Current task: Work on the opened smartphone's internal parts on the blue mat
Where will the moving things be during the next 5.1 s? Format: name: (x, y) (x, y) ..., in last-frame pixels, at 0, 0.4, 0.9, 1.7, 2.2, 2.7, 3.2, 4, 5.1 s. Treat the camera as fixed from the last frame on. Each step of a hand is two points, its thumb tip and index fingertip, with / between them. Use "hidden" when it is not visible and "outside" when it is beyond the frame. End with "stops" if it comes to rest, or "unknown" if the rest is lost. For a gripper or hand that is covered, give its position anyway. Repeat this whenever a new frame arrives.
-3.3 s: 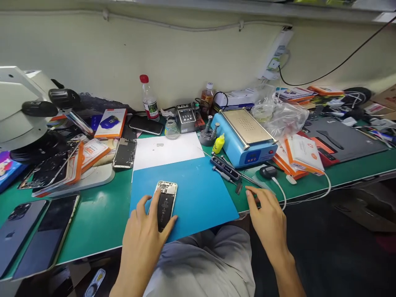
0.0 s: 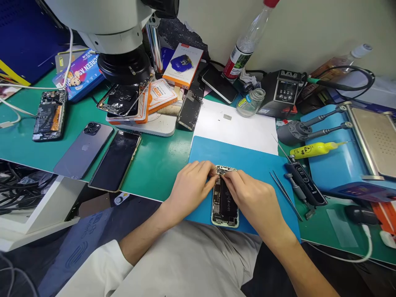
opened smartphone with exposed battery: (225, 197) (224, 195) (223, 196) (222, 194) stops
right hand: (229, 176)/(230, 182) (229, 177)/(229, 183) (227, 175)/(228, 183) (224, 176)/(225, 174) (223, 175)/(226, 176) (223, 179)/(229, 173) (224, 175)/(226, 171) (223, 176)/(224, 177) (223, 178)/(220, 169)

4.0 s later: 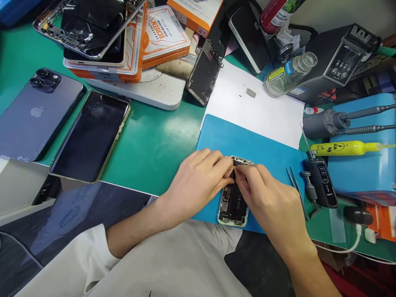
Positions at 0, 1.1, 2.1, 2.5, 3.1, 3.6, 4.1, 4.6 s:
opened smartphone with exposed battery: (235, 192) (237, 193) (240, 194) (240, 194) (240, 194) (239, 193) (239, 194) (244, 195)
right hand: (240, 172)/(241, 172) (239, 174)/(240, 163) (249, 171)/(253, 168) (246, 173)/(252, 165) (245, 172)/(246, 164) (248, 170)/(250, 165) (244, 170)/(247, 164) (247, 172)/(247, 167)

